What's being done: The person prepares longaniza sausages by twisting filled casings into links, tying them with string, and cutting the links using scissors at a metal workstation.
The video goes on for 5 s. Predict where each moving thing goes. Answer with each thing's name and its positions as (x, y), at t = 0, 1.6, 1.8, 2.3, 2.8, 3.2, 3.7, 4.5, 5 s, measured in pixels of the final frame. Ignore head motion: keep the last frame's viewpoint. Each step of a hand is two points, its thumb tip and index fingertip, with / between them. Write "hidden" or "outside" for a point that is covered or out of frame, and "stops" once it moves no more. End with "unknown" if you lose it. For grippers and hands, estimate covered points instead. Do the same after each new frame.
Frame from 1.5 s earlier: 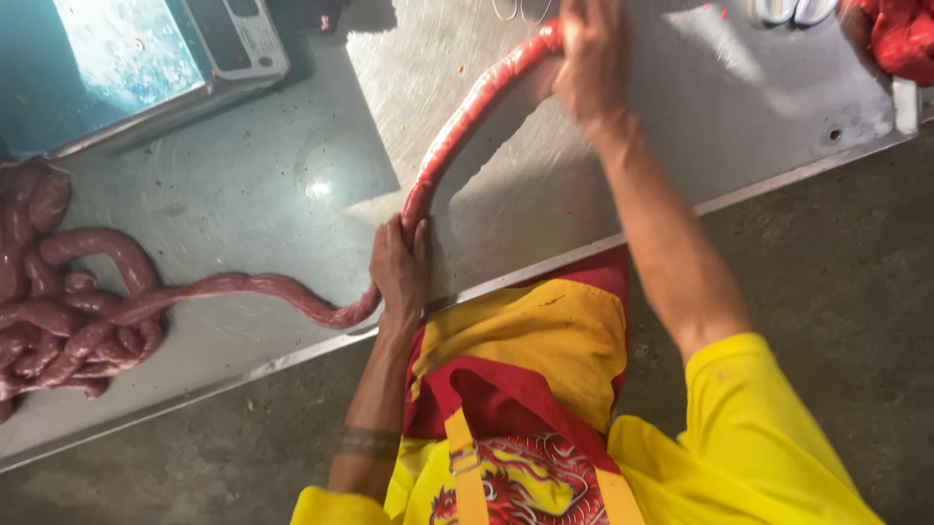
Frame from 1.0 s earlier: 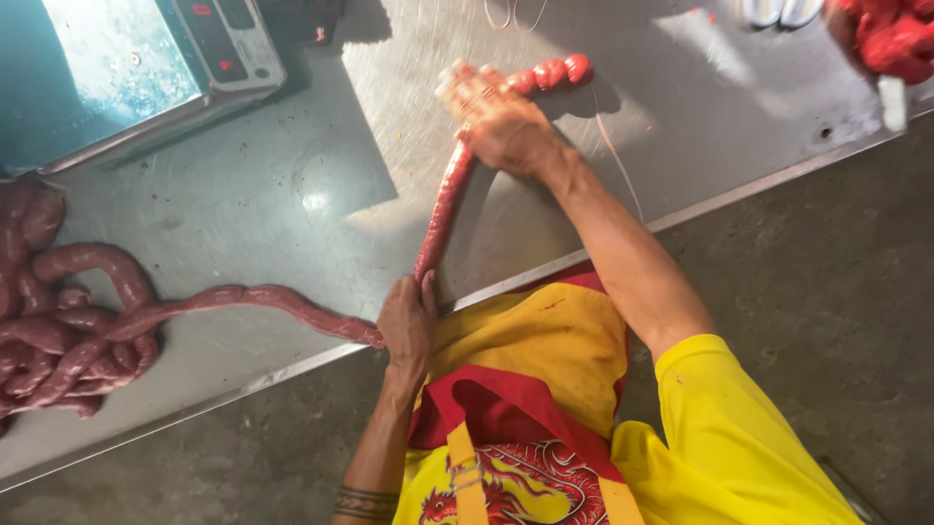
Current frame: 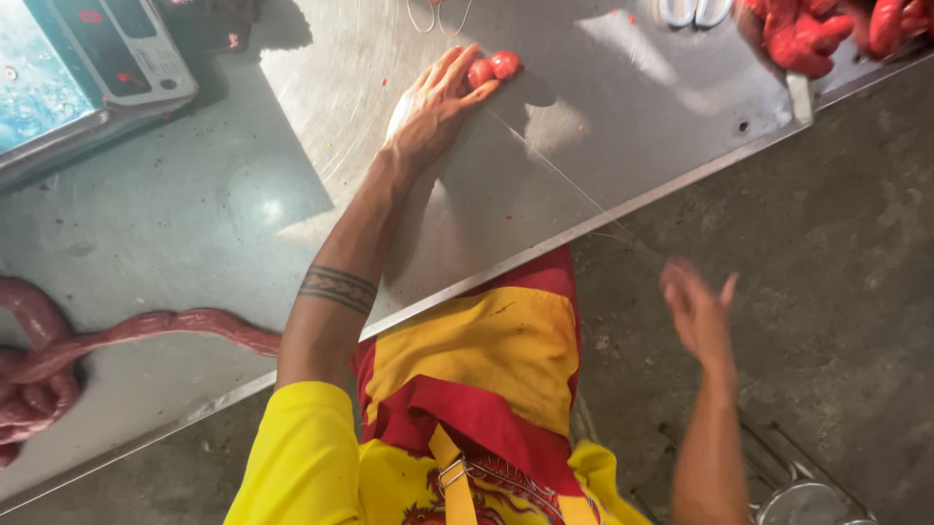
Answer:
long red sausage casing with tied links: (401, 139) (437, 128) (422, 134) (432, 147) (426, 161) (422, 149) (410, 197) (429, 202) (374, 177)
thin white string: (576, 190) (536, 145) (551, 207) (562, 247) (542, 207) (536, 274) (514, 169) (549, 257) (556, 226)
left hand: (472, 102)/(499, 82) (441, 150)/(419, 87) (430, 130)/(422, 98) (435, 168)/(450, 161) (425, 172)/(405, 131) (412, 179)/(408, 135) (419, 207)/(381, 147) (430, 229)/(445, 217) (394, 180)/(395, 168)
right hand: (705, 277)/(736, 263) (561, 130)/(594, 113) (458, 227)/(457, 170) (681, 341)/(681, 327) (442, 212)/(446, 180) (685, 395)/(663, 380) (561, 150)/(580, 126) (658, 279)/(654, 268) (551, 229)/(587, 179)

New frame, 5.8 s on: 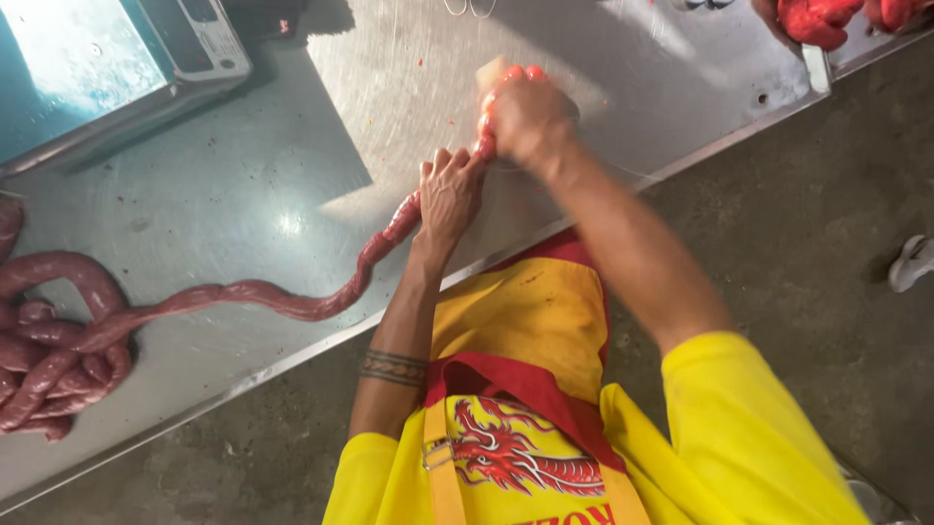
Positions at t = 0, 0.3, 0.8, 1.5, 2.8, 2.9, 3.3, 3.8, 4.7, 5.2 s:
long red sausage casing with tied links: (409, 214) (392, 221) (399, 223) (404, 213) (452, 206) (454, 205) (463, 169) (455, 213) (435, 234) (436, 232)
thin white string: (613, 169) (597, 244) (506, 222) (620, 239) (561, 181) (541, 199) (595, 259) (603, 273) (559, 296) (582, 230)
left hand: (476, 173)/(478, 166) (458, 166)/(456, 166) (458, 176)/(457, 167) (473, 178)/(492, 167) (454, 167)/(412, 133) (437, 143)/(418, 133) (473, 184)/(462, 120) (472, 166)/(480, 136) (536, 266)/(552, 232) (446, 187)/(434, 164)
right hand: (510, 136)/(515, 102) (720, 325)/(705, 304) (566, 205)/(608, 161) (805, 340)/(822, 312) (654, 128)/(656, 99) (542, 134)/(534, 125) (717, 349)/(708, 340) (733, 343)/(725, 334) (586, 288)/(567, 278) (710, 245)/(712, 223)

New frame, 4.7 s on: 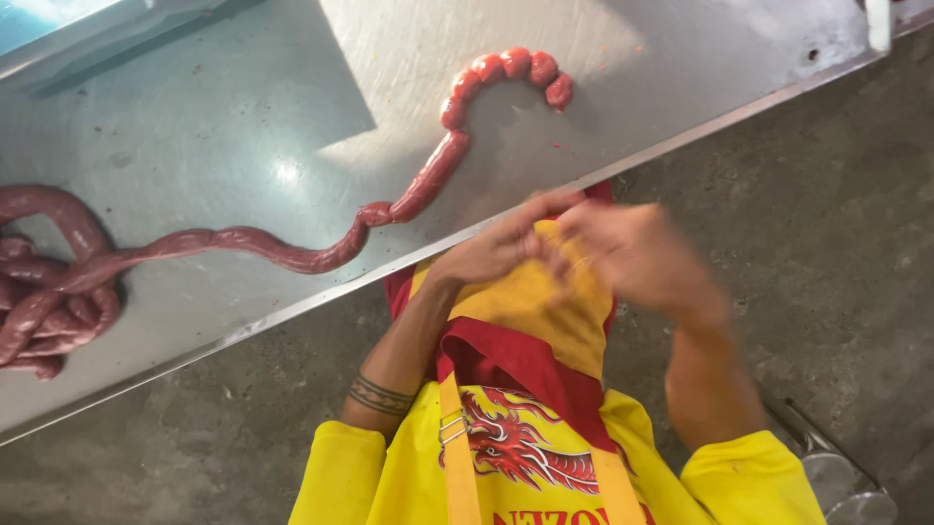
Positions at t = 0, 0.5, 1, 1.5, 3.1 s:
long red sausage casing with tied links: (429, 181) (430, 179) (403, 203) (463, 190) (390, 220)
thin white string: (562, 251) (588, 181) (665, 246) (560, 150) (581, 259)
left hand: (540, 218)/(557, 180) (441, 130)/(428, 102) (475, 151)/(481, 137) (454, 143)/(430, 123) (461, 173)/(436, 145)
right hand: (592, 243)/(572, 232) (724, 199)/(728, 176) (684, 272)/(680, 252) (626, 106)/(659, 54) (702, 329)/(694, 313)

